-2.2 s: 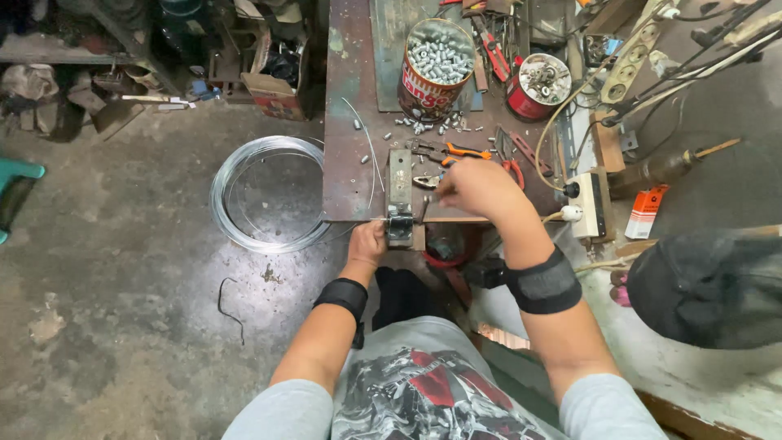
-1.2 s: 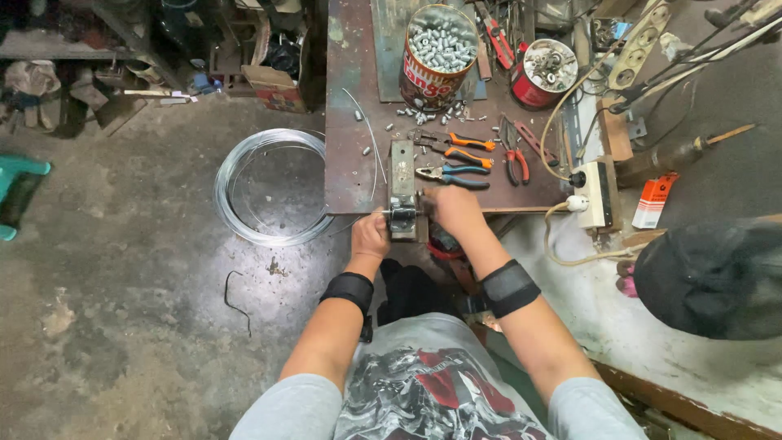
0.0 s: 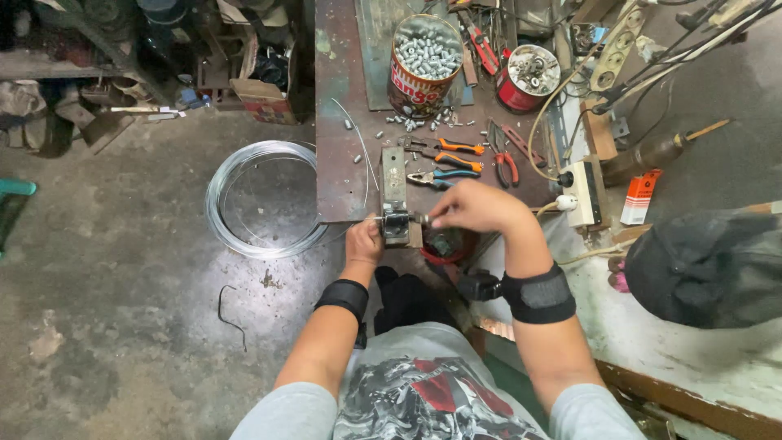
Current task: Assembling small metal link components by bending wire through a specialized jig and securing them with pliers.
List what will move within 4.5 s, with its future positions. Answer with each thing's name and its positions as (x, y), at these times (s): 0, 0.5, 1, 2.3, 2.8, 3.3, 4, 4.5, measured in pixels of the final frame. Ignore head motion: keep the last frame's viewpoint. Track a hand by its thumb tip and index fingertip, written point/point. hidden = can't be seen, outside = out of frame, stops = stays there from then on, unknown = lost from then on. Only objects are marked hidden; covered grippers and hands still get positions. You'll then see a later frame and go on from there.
metal crank handle of the jig: (422, 219) (420, 216) (422, 220) (415, 193) (415, 235) (412, 191) (415, 190) (420, 206)
right hand: (438, 234)/(431, 224) (428, 214)/(422, 208) (424, 229)/(422, 222) (428, 187)/(425, 174) (434, 260)/(426, 247) (426, 190)/(419, 179) (425, 185)/(423, 178) (437, 212)/(429, 201)

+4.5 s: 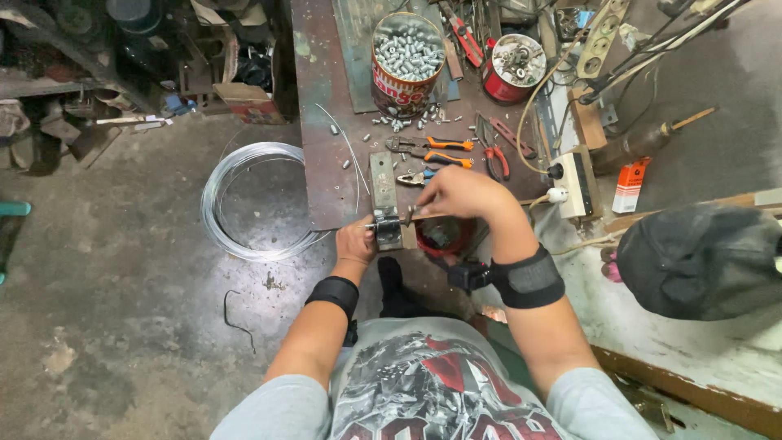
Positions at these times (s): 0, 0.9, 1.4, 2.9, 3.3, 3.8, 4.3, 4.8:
metal crank handle of the jig: (411, 215) (407, 200) (412, 213) (406, 200) (409, 240) (405, 205) (410, 217) (405, 210)
right hand: (428, 221)/(419, 210) (416, 205)/(413, 191) (431, 218)/(423, 209) (419, 187)/(414, 177) (428, 266)/(419, 256) (415, 200)/(409, 192) (423, 218)/(419, 202) (414, 206)/(408, 198)

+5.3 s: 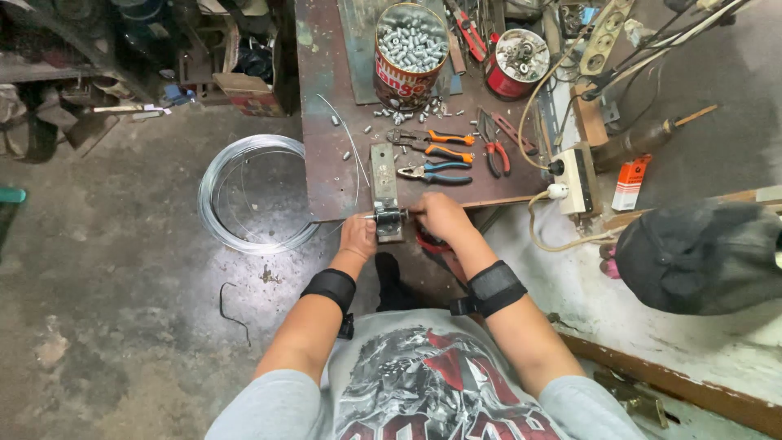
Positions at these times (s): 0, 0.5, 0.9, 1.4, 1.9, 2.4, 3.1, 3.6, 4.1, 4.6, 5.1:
metal crank handle of the jig: (409, 214) (414, 230) (403, 194) (408, 210) (406, 237) (404, 204) (405, 209) (406, 198) (410, 233) (407, 223) (404, 194)
right hand: (420, 216)/(416, 210) (432, 254)/(424, 241) (414, 187)/(410, 177) (427, 214)/(420, 207) (426, 264)/(416, 254) (417, 205)/(408, 198) (418, 211)/(408, 203) (417, 198)/(414, 185) (431, 255)/(422, 247) (418, 229)/(418, 216) (414, 181)/(412, 172)

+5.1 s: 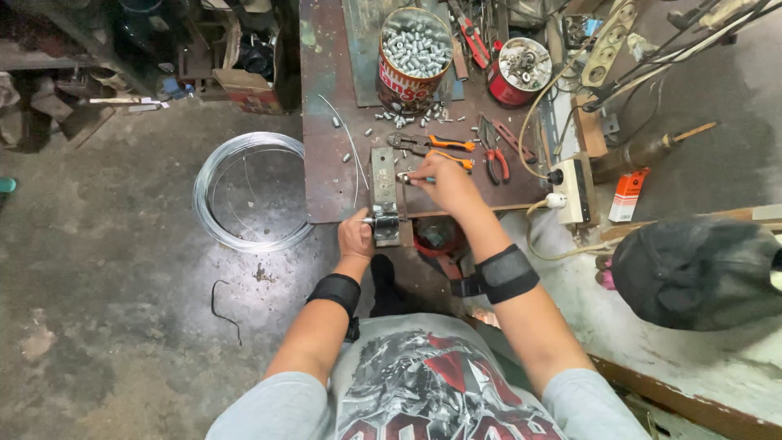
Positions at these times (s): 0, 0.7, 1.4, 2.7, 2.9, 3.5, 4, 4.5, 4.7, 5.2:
metal crank handle of the jig: (404, 198) (406, 195) (412, 233) (415, 217) (412, 206) (425, 205) (412, 210) (413, 233) stops
short length of silver wire: hidden hidden hidden (346, 223) (334, 243) (358, 186) (360, 194) (330, 248) stops
left hand: (369, 223)/(368, 222) (368, 225)/(367, 220) (367, 223)/(369, 218) (371, 224)/(372, 230) (379, 228)/(372, 234) (351, 213)/(367, 225) (362, 210)/(372, 226) (370, 204)/(371, 224) stops
right hand: (414, 186)/(413, 176) (420, 183)/(415, 175) (423, 257)/(418, 245) (416, 223)/(414, 215) (416, 203)/(416, 196) (428, 206)/(425, 208) (412, 208)/(414, 205) (425, 244)/(425, 241) (409, 234)/(412, 227) (426, 225)/(425, 217)

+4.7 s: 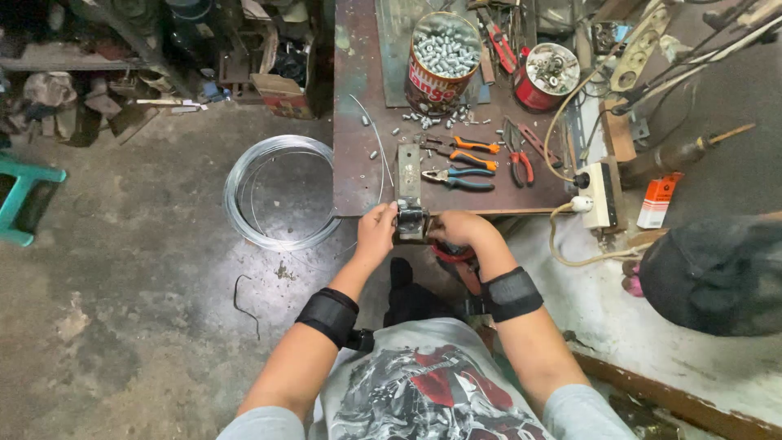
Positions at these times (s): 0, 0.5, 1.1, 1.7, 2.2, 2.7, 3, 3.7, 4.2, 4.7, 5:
metal crank handle of the jig: (430, 226) (431, 223) (427, 198) (434, 204) (437, 167) (442, 141) stops
short length of silver wire: (349, 248) (350, 245) (352, 245) (332, 247) (330, 150) (355, 101) (362, 94) (346, 85) (350, 61) (354, 59) (353, 55)
orange and black cutting pliers: (458, 148) (458, 148) (458, 148) (458, 148) (458, 148) (457, 142) (455, 145) (452, 120) (454, 109) stops
small silver wire coil: hidden hidden hidden (378, 209) (411, 161) (425, 120) (428, 111) (413, 105) (412, 95) stops
left hand: (394, 204)/(395, 224) (393, 206)/(395, 223) (392, 205)/(397, 222) (388, 204)/(376, 216) (414, 165)/(409, 149) (426, 127)/(423, 114) (429, 121)/(423, 95) (404, 98)/(404, 89) (403, 94)/(406, 93) stops
right hand: (431, 235)/(434, 228) (448, 225)/(448, 217) (440, 173)/(442, 169) (447, 213)/(438, 204) (442, 175)/(444, 171) (460, 149)/(466, 137) (467, 159)/(466, 145) (465, 127)/(467, 110) (473, 110)/(472, 96) (474, 104)/(471, 92) (473, 105)/(471, 89)

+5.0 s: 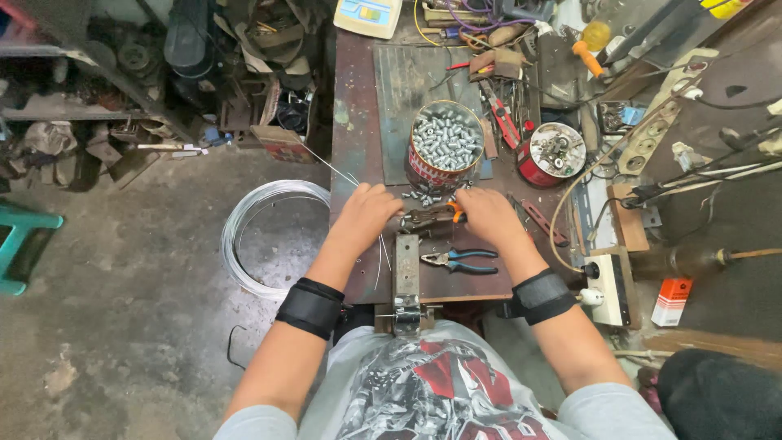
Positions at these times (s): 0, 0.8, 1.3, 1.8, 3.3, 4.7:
short length of silver wire: (343, 175) (342, 177) (340, 202) (343, 201) (369, 199) (369, 199)
small silver wire coil: (402, 214) hidden hidden (402, 214) (362, 213) (388, 232)
left hand: (396, 214)/(397, 214) (390, 200)/(396, 196) (393, 238)/(396, 216) (406, 243)/(408, 227) (372, 220)/(360, 212) (390, 241)/(392, 227)
right hand: (468, 218)/(466, 204) (460, 210)/(463, 203) (459, 223)/(466, 210) (457, 228)/(462, 213) (451, 234)/(461, 214) (458, 236)/(466, 214)

